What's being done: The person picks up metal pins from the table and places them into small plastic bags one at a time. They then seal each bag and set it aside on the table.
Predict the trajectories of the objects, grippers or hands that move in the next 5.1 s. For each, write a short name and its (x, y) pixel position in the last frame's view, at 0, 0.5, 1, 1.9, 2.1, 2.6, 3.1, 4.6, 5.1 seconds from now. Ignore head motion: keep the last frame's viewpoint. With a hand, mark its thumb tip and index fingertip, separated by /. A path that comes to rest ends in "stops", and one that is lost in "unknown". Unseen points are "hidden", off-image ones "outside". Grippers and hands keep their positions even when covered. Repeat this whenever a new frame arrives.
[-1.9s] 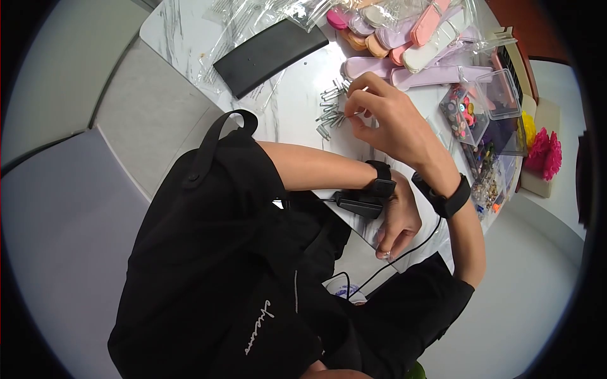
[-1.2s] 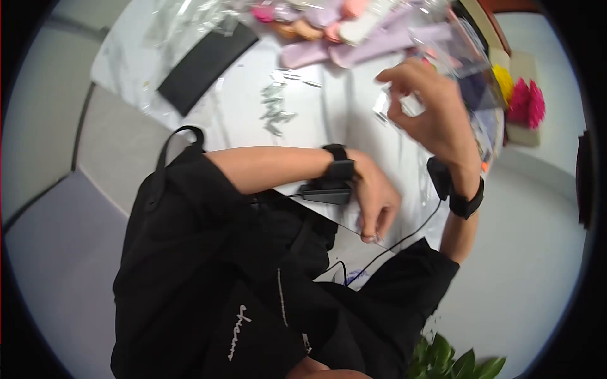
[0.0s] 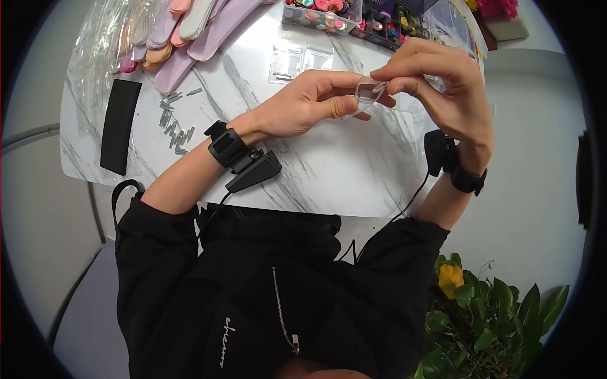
small clear plastic bag: (367, 95) (364, 85) (369, 79) (364, 85) (364, 77) (330, 66) (321, 70) hidden hidden
small clear plastic bag: hidden hidden hidden hidden hidden hidden hidden (386, 93) (357, 105)
small bunch of metal pins: (377, 86) (358, 93) hidden hidden hidden (329, 76) (321, 74) hidden hidden
left hand: (363, 103)/(389, 89) (355, 76)/(383, 81) (361, 85)/(369, 89) (363, 95)/(370, 97) (368, 99)/(374, 99) (369, 167)/(377, 156) (367, 171)/(376, 157) (366, 102)/(374, 57) (346, 162)/(375, 88)
right hand: (391, 80)/(381, 71) (385, 77)/(382, 67) (378, 75)/(386, 76) (359, 69)/(376, 76) (360, 64)/(371, 69) (348, 50)/(344, 46) (338, 54)/(327, 31) (401, 87)/(399, 62) (379, 99)/(386, 76)

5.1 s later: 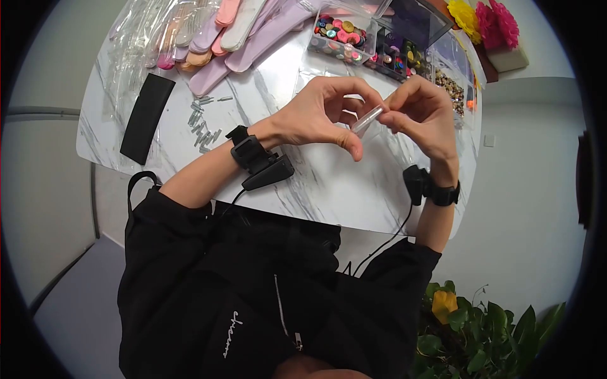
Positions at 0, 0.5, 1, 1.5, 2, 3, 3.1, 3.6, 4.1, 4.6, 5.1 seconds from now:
small clear plastic bag: (368, 121) (364, 133) (367, 154) (379, 174) (373, 165) (346, 221) (345, 223) (348, 222) (371, 159) (370, 116) (373, 118)
small bunch of metal pins: hidden hidden hidden hidden hidden (199, 109) (198, 108) (258, 85) (376, 62) (384, 116) (386, 111)
left hand: (357, 164)/(383, 109) (363, 164)/(377, 125) (368, 185)/(381, 150) (373, 193)/(389, 172) (368, 176)/(385, 168) (329, 229)/(349, 222) (328, 229)/(348, 221) (334, 227)/(351, 221) (362, 174)/(378, 162) (366, 132)/(382, 110) (364, 135)/(382, 110)
right hand: (385, 117)/(391, 100) (380, 150)/(379, 130) (380, 173)/(377, 153) (388, 188)/(388, 172) (383, 174)/(370, 156) (211, 102)/(206, 98) (209, 100)/(205, 97) (232, 114)/(228, 112) (375, 70)/(366, 54) (393, 113)/(387, 103) (396, 111)/(391, 101)

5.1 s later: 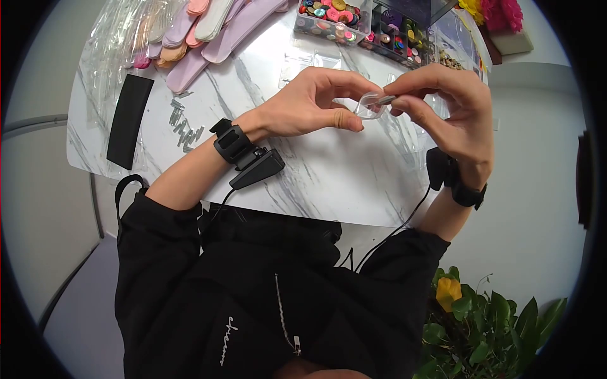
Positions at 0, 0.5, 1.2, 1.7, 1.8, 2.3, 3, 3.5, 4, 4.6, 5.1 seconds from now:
small clear plastic bag: (370, 107) (374, 101) (366, 81) (365, 77) (365, 78) (356, 75) (330, 87) (313, 87) (302, 86) stops
small bunch of metal pins: (385, 100) (372, 108) hidden hidden hidden hidden (330, 94) (310, 96) (302, 92) stops
left hand: (360, 126)/(381, 97) (362, 102)/(383, 95) (362, 88)/(374, 83) (361, 93)/(364, 53) (361, 96)/(364, 54) (363, 93)/(362, 49) (345, 208)/(350, 192) (344, 209)/(350, 193) (343, 208)/(348, 191) (347, 203)/(367, 176) (361, 164)/(371, 141)
right hand: (397, 99)/(391, 88) (402, 92)/(397, 74) (386, 91)/(390, 89) (371, 78)/(385, 88) (366, 77)/(381, 89) (369, 68)/(370, 71) (348, 81)/(342, 68) (330, 92)/(321, 61) (347, 79)/(341, 44) (407, 108)/(406, 78) (397, 98)/(399, 85)

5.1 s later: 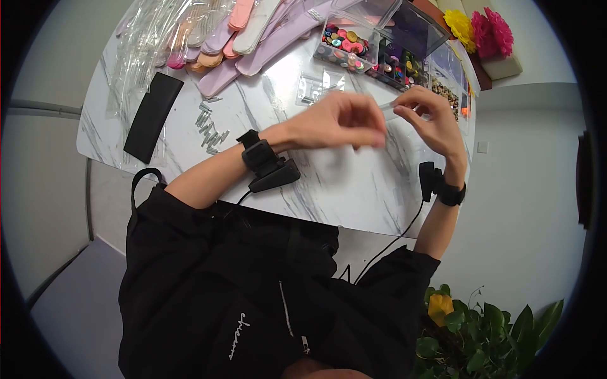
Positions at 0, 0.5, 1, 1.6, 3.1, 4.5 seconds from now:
small clear plastic bag: (389, 110) (378, 137) (378, 156) (380, 166) (331, 239) (371, 118)
small bunch of metal pins: hidden hidden hidden hidden (260, 133) (364, 130)
left hand: (369, 167)/(376, 151) (375, 155)/(387, 118) (376, 168)/(389, 146) (375, 180)/(382, 159) (311, 246)/(335, 242) (370, 120)/(386, 113)
right hand: (396, 118)/(398, 107) (391, 142)/(397, 121) (384, 158)/(395, 142) (376, 188)/(382, 155) (269, 129)/(270, 121) (395, 109)/(394, 94)

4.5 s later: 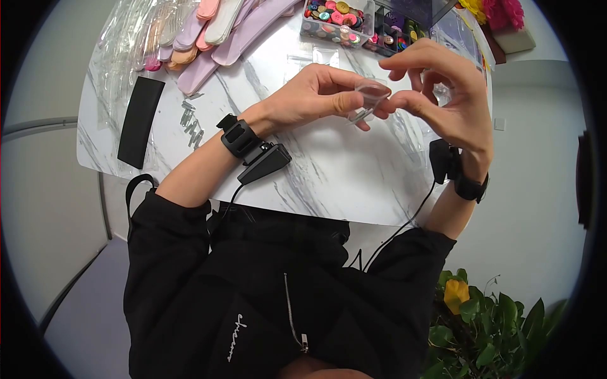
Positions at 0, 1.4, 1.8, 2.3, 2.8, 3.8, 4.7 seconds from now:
small clear plastic bag: (367, 100) (370, 84) (370, 79) (367, 84) (374, 78) hidden hidden
small bunch of metal pins: (359, 116) (366, 103) (369, 103) (370, 93) (370, 83) hidden hidden
left hand: (365, 103)/(386, 92) (366, 93)/(368, 66) (369, 95)/(368, 61) (368, 99)/(369, 65) (380, 133)/(374, 138) (366, 81)/(374, 86) (328, 106)/(336, 75)
right hand: (393, 89)/(390, 70) (378, 76)/(387, 84) (372, 74)/(383, 90) (365, 78)/(378, 89) (381, 65)/(376, 62) (371, 251)/(374, 244) (334, 244)/(341, 239)

